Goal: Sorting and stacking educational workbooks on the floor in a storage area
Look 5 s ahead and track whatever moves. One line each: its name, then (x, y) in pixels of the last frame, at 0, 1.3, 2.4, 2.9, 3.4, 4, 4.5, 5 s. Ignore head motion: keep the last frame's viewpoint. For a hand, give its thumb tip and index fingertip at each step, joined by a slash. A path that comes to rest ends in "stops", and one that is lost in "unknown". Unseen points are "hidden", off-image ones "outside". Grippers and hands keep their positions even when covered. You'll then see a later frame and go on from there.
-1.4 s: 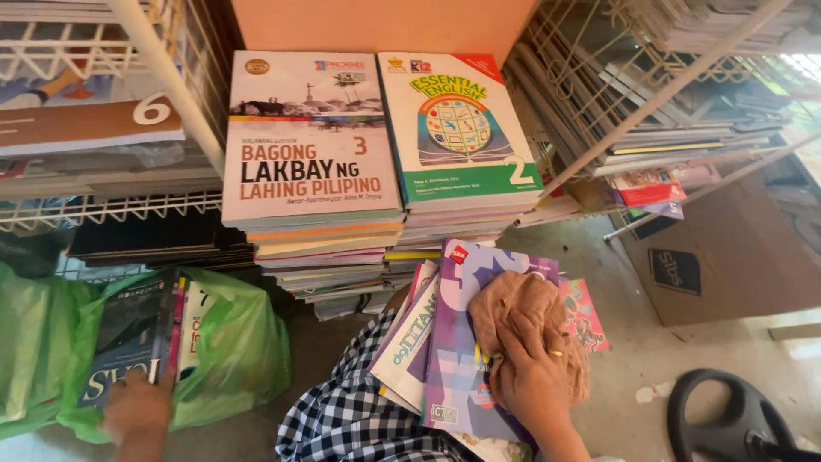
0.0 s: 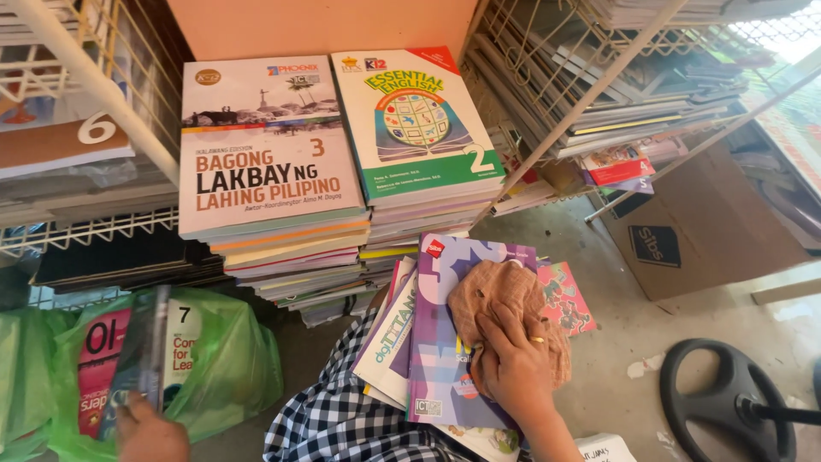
brown cleaning cloth: (505, 312) (589, 374) (612, 360) (687, 299) (489, 318) (533, 304) (513, 256) (536, 359)
purple Realistic Math 2 workbook: (470, 331) (515, 318) (531, 312) (618, 301) (504, 321) (496, 318) (496, 320) (503, 321)
white and purple digiTitans 1 workbook: (395, 340) (395, 340) (395, 340) (463, 349) (459, 359) stops
left hand: (156, 413)/(134, 393) (492, 402)/(496, 337) (502, 388)/(530, 342) (507, 375)/(524, 342) (429, 291)/(448, 285) (460, 348)/(442, 290) stops
right hand: (489, 345)/(479, 319) (595, 362)/(590, 330) (624, 384)/(608, 326) (624, 373)/(664, 343) (474, 367)/(477, 333) (507, 314)/(529, 282) (486, 261)/(494, 240) (510, 383)/(520, 341)

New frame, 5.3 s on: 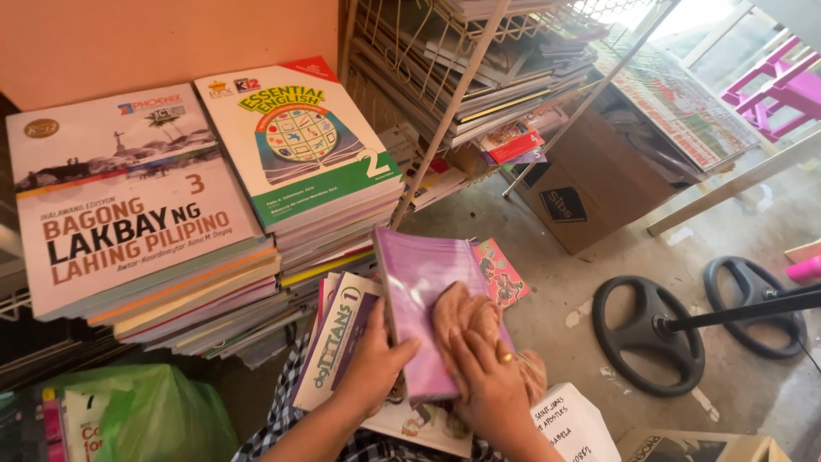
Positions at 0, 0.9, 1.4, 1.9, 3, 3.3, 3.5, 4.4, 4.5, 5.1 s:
brown cleaning cloth: (477, 334) (410, 353) (424, 312) (444, 311) (398, 350) (469, 317) (496, 330) (537, 328) (537, 321) (431, 356)
purple Realistic Math 2 workbook: (439, 312) (270, 187) (125, 198) (132, 186) stops
white and purple digiTitans 1 workbook: (359, 366) (359, 366) (359, 366) (378, 366) (384, 358) (396, 344) (411, 322) (400, 332) (398, 330) (390, 330)
left hand: (416, 342)/(389, 291) (236, 304)/(218, 260) (29, 235)/(10, 210) (74, 263)/(59, 237) (301, 392)/(302, 365) (310, 357)/(317, 322) (339, 294)/(340, 260) (430, 413)/(416, 398) (413, 398)/(415, 373) (355, 364)/(356, 343)
right hand: (452, 383)/(454, 336) (379, 332)/(368, 290) (448, 323)/(444, 294) (419, 355)/(430, 308) (353, 382)/(341, 357) (466, 317)/(473, 297) (484, 325)/(487, 303) (555, 313)/(549, 302) (559, 310)/(556, 293) (388, 375)/(388, 347)

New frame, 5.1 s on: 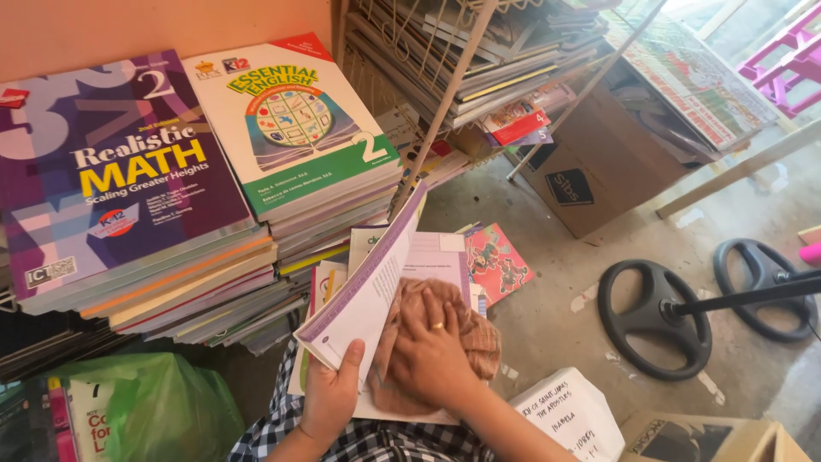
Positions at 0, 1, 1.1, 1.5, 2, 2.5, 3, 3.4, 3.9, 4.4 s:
brown cleaning cloth: (436, 340) (464, 284) (464, 271) (486, 272) (568, 210) (403, 304) (446, 262) (386, 279) (439, 334) (499, 391)
white and purple digiTitans 1 workbook: (391, 314) (386, 306) (383, 310) (415, 310) (447, 293) (380, 301) (392, 311) (390, 317) (415, 298) (505, 226)
left hand: (358, 348)/(360, 327) (339, 349)/(342, 342) (343, 349)/(322, 328) (379, 353)/(373, 348) (382, 338)/(394, 320) (293, 348)/(295, 310) (335, 363)/(327, 318) (334, 363)/(325, 319) (365, 357)/(355, 309) (437, 292)/(441, 280)
right hand: (392, 359)/(392, 331) (433, 316)/(430, 293) (449, 284)/(450, 265) (484, 261)/(467, 247) (541, 267)/(545, 233) (420, 316)/(406, 288) (418, 286)/(415, 259) (351, 309)/(351, 276) (426, 372)/(415, 330) (549, 333)/(553, 307)

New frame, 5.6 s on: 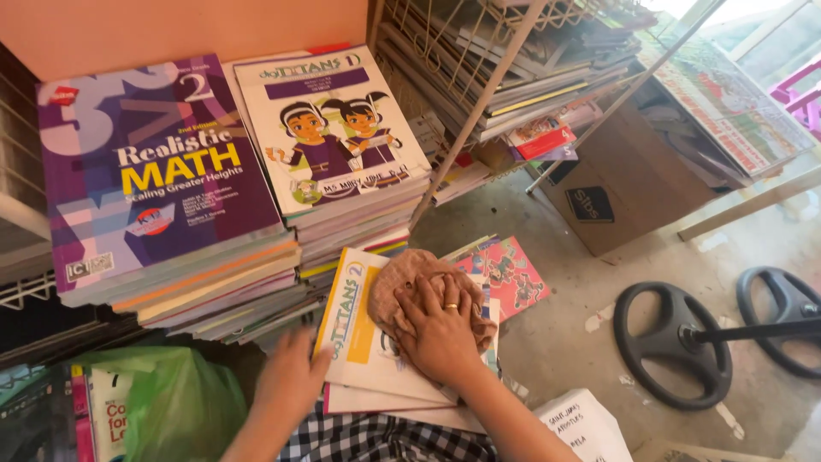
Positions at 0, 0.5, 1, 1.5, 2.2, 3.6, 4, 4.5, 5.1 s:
brown cleaning cloth: (426, 299) (358, 325) (452, 327) (539, 331) (454, 334) (449, 319) (501, 304) (601, 415) (466, 348)
white and yellow digiTitans 2 workbook: (400, 327) (408, 325) (407, 332) (453, 329) (440, 339) (458, 313) (446, 327) (459, 338) (421, 342)
left hand: (329, 351)/(317, 332) (321, 368)/(312, 356) (332, 352)/(324, 343) (410, 376)/(388, 333) (191, 440)/(147, 431) (427, 370)/(428, 341) (402, 338)/(384, 319) (354, 352)/(347, 341) (347, 360)/(343, 353)
right hand: (392, 327)/(398, 292) (350, 382)/(334, 338) (422, 381)/(422, 328) (505, 367)/(513, 303) (432, 361)/(430, 325) (421, 315)/(433, 273) (494, 330)/(495, 314) (583, 365)/(584, 356) (432, 362)/(435, 321)

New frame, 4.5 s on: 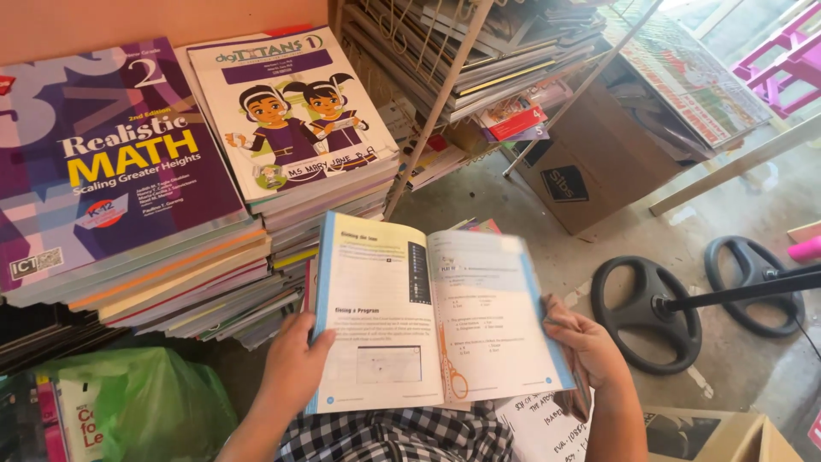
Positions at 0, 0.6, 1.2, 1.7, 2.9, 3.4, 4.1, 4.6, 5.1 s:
brown cleaning cloth: (575, 379) (441, 323) (482, 302) (521, 387) (432, 289) (388, 296) (477, 321) (485, 276) (400, 325)
white and yellow digiTitans 2 workbook: (434, 314) (398, 321) (394, 318) (480, 314) (285, 106) stops
white and pink digiTitans 6 workbook: (324, 318) (324, 318) (324, 318) (324, 318) (371, 322) (368, 320) (385, 324) (410, 307) (417, 326)
left hand: (328, 336)/(321, 325) (321, 344)/(317, 338) (320, 346)/(313, 341) (435, 366)/(417, 313) (312, 251)/(302, 228) (304, 326)/(295, 313) (312, 326)/(298, 309) (344, 325)/(325, 284) (369, 348)/(367, 310)
right hand: (557, 333)/(557, 324) (408, 340)/(409, 299) (472, 312)/(477, 294) (540, 359)/(524, 309) (424, 297)/(426, 267) (342, 293)/(342, 265) (479, 294)/(469, 282) (481, 266)/(479, 250) (394, 343)/(391, 304)

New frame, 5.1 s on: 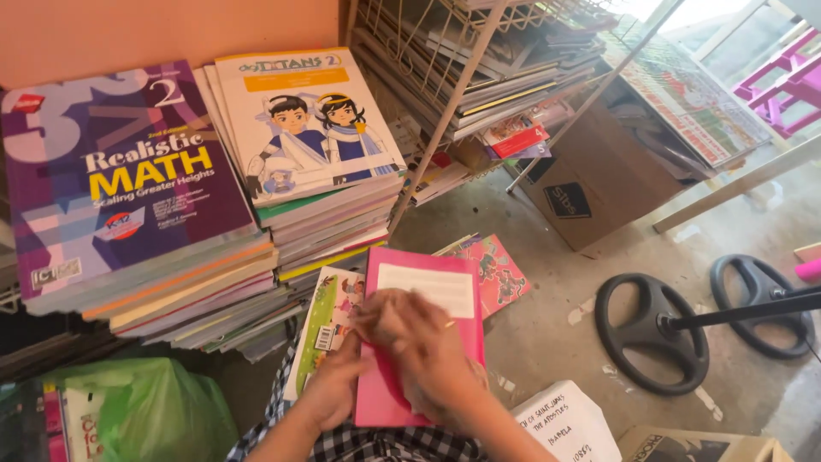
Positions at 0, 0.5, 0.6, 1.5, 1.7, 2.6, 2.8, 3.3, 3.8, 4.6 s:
brown cleaning cloth: (404, 336) (445, 290) (433, 290) (484, 341) (501, 298) (432, 314) (419, 306) (448, 316) (470, 359) (471, 338)
white and pink digiTitans 6 workbook: (421, 336) (422, 341) (421, 335) (450, 183) (337, 76) (299, 127) stops
white workbook with cartoon children: (336, 336) (336, 336) (336, 336) (336, 336) (336, 336) (376, 355) (376, 356) (377, 353) (374, 340) (367, 341)
left hand: (374, 359)/(371, 322) (376, 372)/(367, 322) (376, 372)/(368, 321) (352, 213)/(343, 188) (254, 104)/(239, 75) (335, 259)/(331, 233) (300, 352)/(287, 332) (290, 363)/(282, 354) (327, 355)/(313, 321) (342, 361)/(339, 335)
right hand: (398, 354)/(395, 316) (438, 274)/(438, 254) (421, 284)/(420, 257) (532, 301)/(533, 277) (520, 293)/(524, 268) (410, 348)/(423, 306) (386, 337)/(392, 300) (443, 350)/(439, 326) (480, 345)/(475, 347) (480, 327)/(486, 315)

